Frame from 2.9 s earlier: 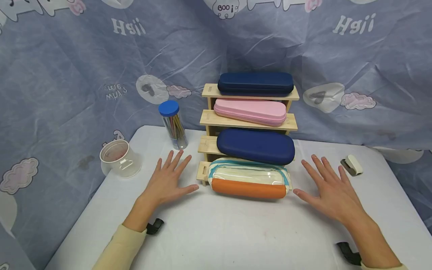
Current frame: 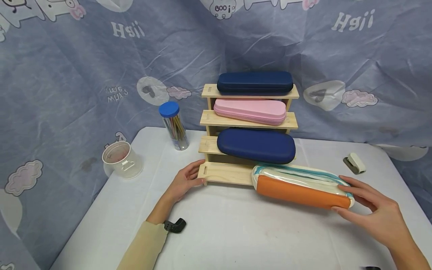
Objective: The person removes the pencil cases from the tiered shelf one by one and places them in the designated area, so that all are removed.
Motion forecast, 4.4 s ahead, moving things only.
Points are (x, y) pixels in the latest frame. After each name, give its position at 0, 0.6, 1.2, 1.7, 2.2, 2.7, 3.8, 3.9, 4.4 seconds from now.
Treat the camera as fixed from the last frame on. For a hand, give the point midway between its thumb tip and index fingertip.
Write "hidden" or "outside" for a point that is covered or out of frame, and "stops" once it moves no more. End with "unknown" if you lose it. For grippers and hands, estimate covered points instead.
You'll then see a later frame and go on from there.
clear pencil pouch with orange side and teal zipper: (302, 186) (324, 190) (334, 190) (342, 187) (342, 187) (339, 188) stops
right hand: (342, 197) (365, 201) (377, 204) (384, 204) (381, 202) (376, 204) (372, 207) stops

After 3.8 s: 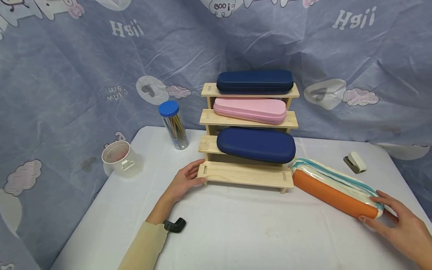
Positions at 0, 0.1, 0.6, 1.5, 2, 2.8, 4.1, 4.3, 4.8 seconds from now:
clear pencil pouch with orange side and teal zipper: (337, 188) (337, 188) (337, 188) (353, 195) stops
right hand: (372, 206) (372, 207) (373, 206) (357, 185) (342, 176) (318, 168) (292, 151) (290, 151) (286, 152)

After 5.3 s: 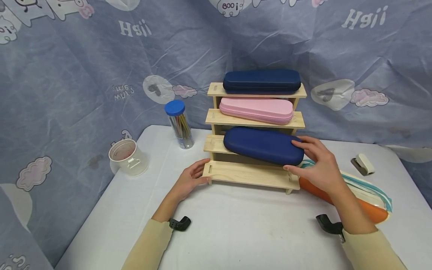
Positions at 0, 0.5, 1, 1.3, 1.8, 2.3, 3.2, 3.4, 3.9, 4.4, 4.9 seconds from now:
wide navy oval pencil case: (264, 146) (270, 151) (278, 157) (284, 161) (294, 170) (305, 179) (327, 195) (329, 200) (339, 209) (353, 219) (359, 227)
right hand: (293, 155) (302, 162) (310, 169) (318, 175) (331, 184) (345, 195) (369, 213) (371, 217) (380, 224) (395, 233) (402, 240)

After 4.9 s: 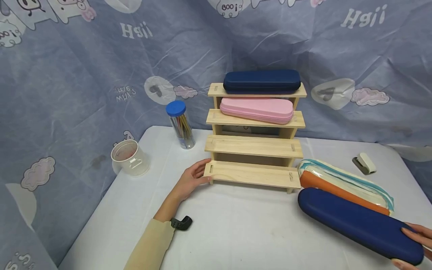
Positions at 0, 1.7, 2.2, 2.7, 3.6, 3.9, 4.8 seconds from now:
wide navy oval pencil case: (360, 226) hidden (350, 225) stops

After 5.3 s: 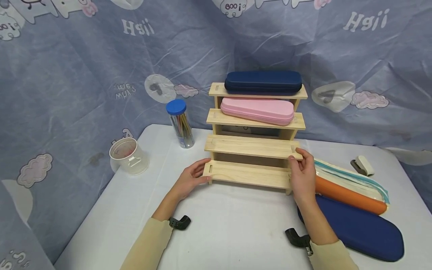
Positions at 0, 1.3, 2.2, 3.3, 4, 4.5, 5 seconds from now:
left hand: (215, 169) (206, 155) (220, 113) (229, 105) (234, 108) (239, 111) (233, 113)

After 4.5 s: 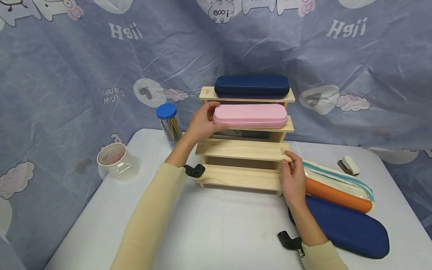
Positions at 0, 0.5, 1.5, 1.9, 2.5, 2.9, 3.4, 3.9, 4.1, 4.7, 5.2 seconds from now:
pink pencil case: (250, 116) (245, 117) (228, 126) (216, 130) (201, 143) (190, 147) (171, 148) (165, 148) (164, 147) (161, 151) (161, 160)
left hand: (229, 114) (223, 117) (204, 128) (191, 135) (176, 148) (165, 154) (148, 158) (143, 157) (143, 158) (140, 162) (142, 172)

